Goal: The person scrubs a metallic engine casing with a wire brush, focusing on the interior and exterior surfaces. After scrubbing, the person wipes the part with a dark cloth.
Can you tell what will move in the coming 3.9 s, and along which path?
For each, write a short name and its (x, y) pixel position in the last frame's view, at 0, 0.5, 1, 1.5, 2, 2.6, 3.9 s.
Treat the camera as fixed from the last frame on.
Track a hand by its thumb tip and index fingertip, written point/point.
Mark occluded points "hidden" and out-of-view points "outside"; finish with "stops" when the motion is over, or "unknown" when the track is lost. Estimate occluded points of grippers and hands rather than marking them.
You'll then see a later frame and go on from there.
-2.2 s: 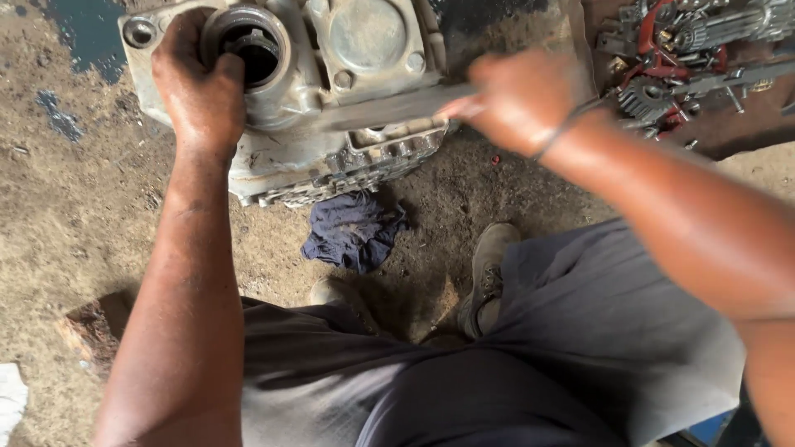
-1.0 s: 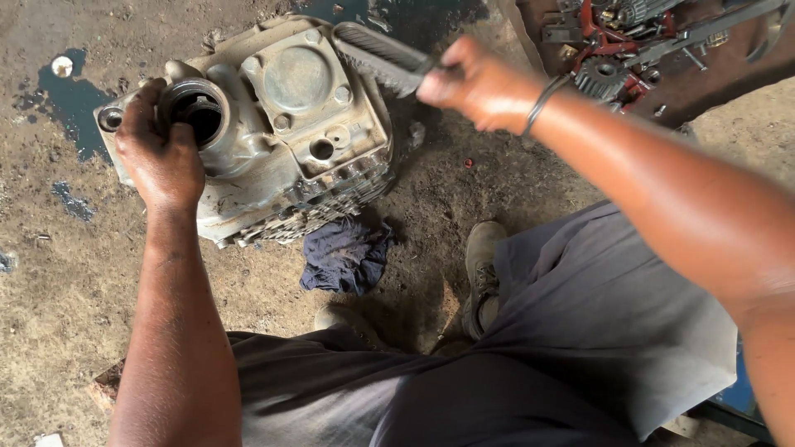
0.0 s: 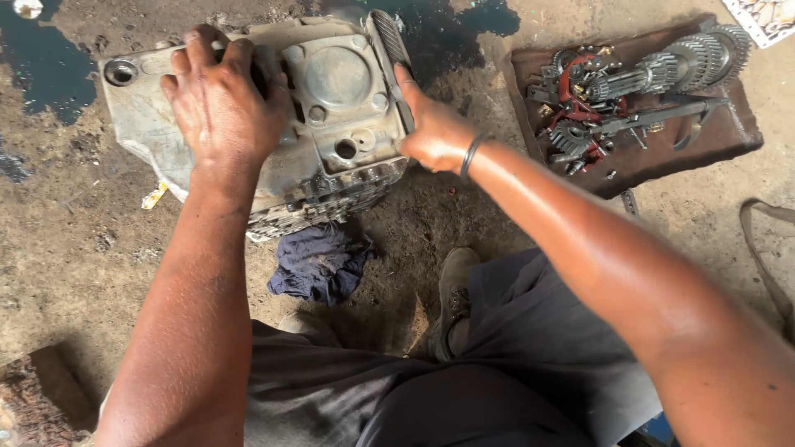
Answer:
wire brush: (397, 75) (388, 52) (395, 72) (390, 68) (396, 84) (378, 46) (413, 130)
right hand: (410, 154)/(411, 66) (388, 126)/(391, 33) (404, 154)/(404, 60) (407, 143)/(394, 56) (406, 133)/(414, 90) (388, 88)/(396, 62) (421, 176)/(429, 127)

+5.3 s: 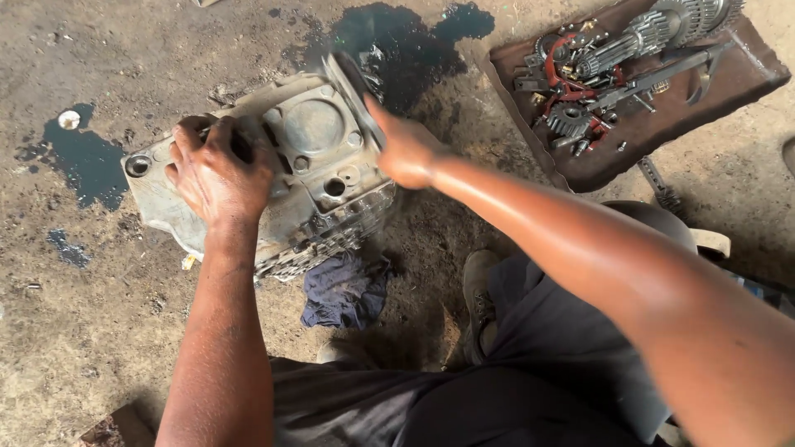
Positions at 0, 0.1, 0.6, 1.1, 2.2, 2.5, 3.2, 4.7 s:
wire brush: (358, 104) (395, 158) (385, 147) (389, 188) (419, 131) (386, 129) (344, 104) (368, 132)
metal engine casing: (267, 171) (268, 169) (263, 177) (254, 193) (265, 185) (271, 181) (270, 173) (257, 177)
left hand: (253, 130)/(233, 122) (252, 127)/(233, 123) (250, 131)/(234, 129) (259, 138)/(240, 136) (260, 139)/(246, 132) (262, 156)/(239, 134) (304, 143)/(277, 114) (253, 141)/(223, 144)
right hand: (365, 158)/(367, 84) (418, 214)/(412, 147) (403, 215)/(400, 146) (382, 250)/(397, 172) (435, 183)/(433, 112) (407, 177)/(403, 104) (359, 158)/(364, 88) (394, 201)/(399, 124)

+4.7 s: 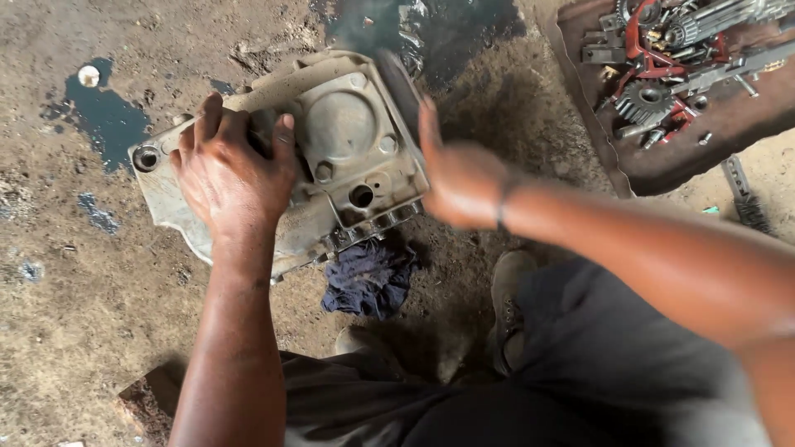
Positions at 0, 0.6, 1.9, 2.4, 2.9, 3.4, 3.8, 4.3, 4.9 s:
wire brush: (410, 114) (400, 96) (419, 124) (414, 115) (412, 108) (407, 94) (416, 124) (434, 165) (429, 165)
metal engine casing: (286, 164) (288, 165) (283, 169) (276, 172) (276, 175) (276, 175) (277, 180) (273, 176) (274, 171)
left hand: (282, 125)/(249, 125) (283, 127)/(247, 116) (263, 120)/(251, 122) (266, 122)/(250, 124) (277, 116)/(253, 117) (274, 116)/(254, 118) (277, 121)/(252, 122) (278, 125)/(259, 130) (266, 121)/(246, 129)
right hand: (434, 197)/(446, 105) (427, 174)/(422, 79) (442, 217)/(443, 123) (432, 208)/(434, 111) (430, 193)/(429, 96) (433, 173)/(423, 74) (442, 201)/(423, 107) (462, 248)/(442, 155) (464, 242)/(438, 151)

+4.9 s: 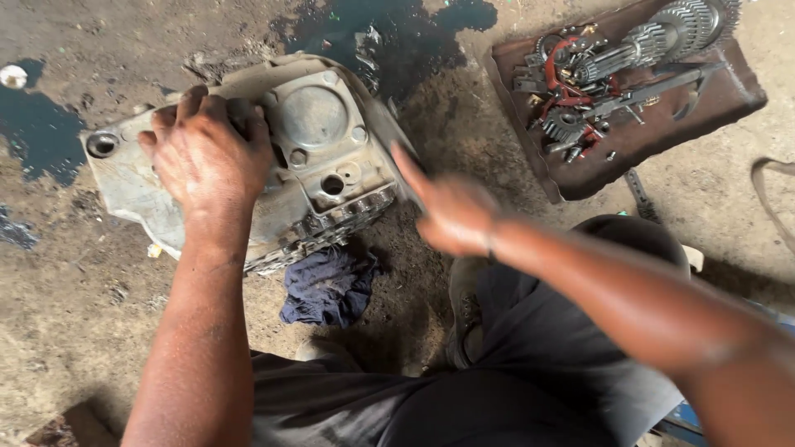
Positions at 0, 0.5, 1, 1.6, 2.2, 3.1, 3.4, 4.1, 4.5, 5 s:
wire brush: (400, 156) (417, 191) (412, 174) (406, 176) (393, 145) (393, 150) (354, 92) (361, 92) (357, 97) (366, 115)
left hand: (245, 111)/(221, 120) (259, 117)/(223, 121) (258, 119)/(226, 120) (249, 120)/(223, 129) (246, 112)/(226, 119) (246, 114)/(221, 117) (247, 116)/(216, 119) (242, 118)/(215, 110) (243, 120)/(214, 116) (253, 119)/(214, 119)
right hand: (432, 228)/(408, 144) (440, 253)/(419, 170) (438, 251)/(425, 160) (420, 236)/(406, 146) (413, 213)/(397, 125) (417, 218)/(401, 130) (382, 155)/(356, 63) (384, 159)/(363, 68) (376, 159)/(360, 72) (392, 179)/(371, 91)

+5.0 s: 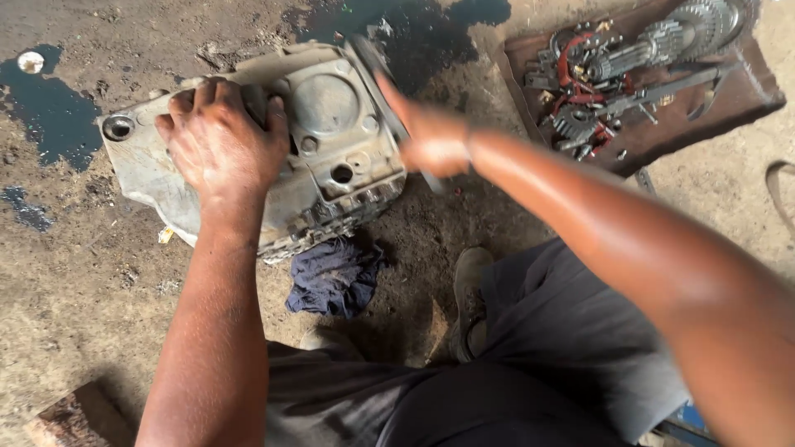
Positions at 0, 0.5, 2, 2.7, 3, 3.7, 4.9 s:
wire brush: (383, 97) (397, 108) (466, 59) (443, 58) (438, 72) (442, 78) (378, 95)
metal engine casing: (263, 151) (272, 144) (291, 145) (289, 139) (291, 134) (274, 138) (252, 155)
left hand: (270, 101)/(233, 101) (269, 101)/(232, 96) (242, 107)/(209, 101) (240, 101)/(212, 94) (245, 99)/(217, 91) (226, 88)/(202, 88) (248, 95)/(225, 95)
right hand: (408, 162)/(387, 72) (428, 174)/(403, 88) (487, 123)/(488, 42) (476, 125)/(477, 58) (477, 136)/(469, 68) (464, 127)/(462, 67) (400, 160)/(395, 90)

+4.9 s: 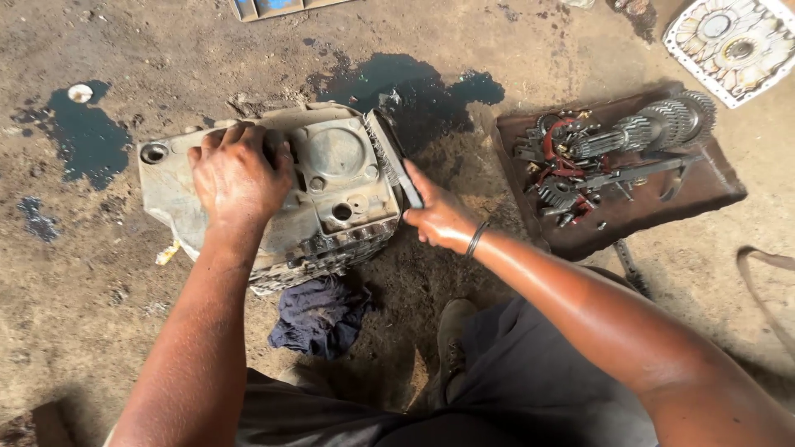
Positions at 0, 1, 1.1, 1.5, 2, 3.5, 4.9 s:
wire brush: (395, 159) (376, 133) (379, 128) (380, 130) (386, 139) (415, 194) (390, 127)
left hand: (283, 144)/(261, 142) (291, 149)/(266, 149) (292, 145)/(264, 141) (293, 145)/(270, 146) (292, 141)/(268, 145) (297, 146)/(270, 146) (301, 142)/(269, 139)
right hand: (408, 217)/(410, 157) (391, 193)/(395, 126) (388, 193)/(394, 123) (400, 194)/(402, 127) (407, 208)/(404, 135) (434, 261)/(423, 192) (401, 198)/(403, 126)

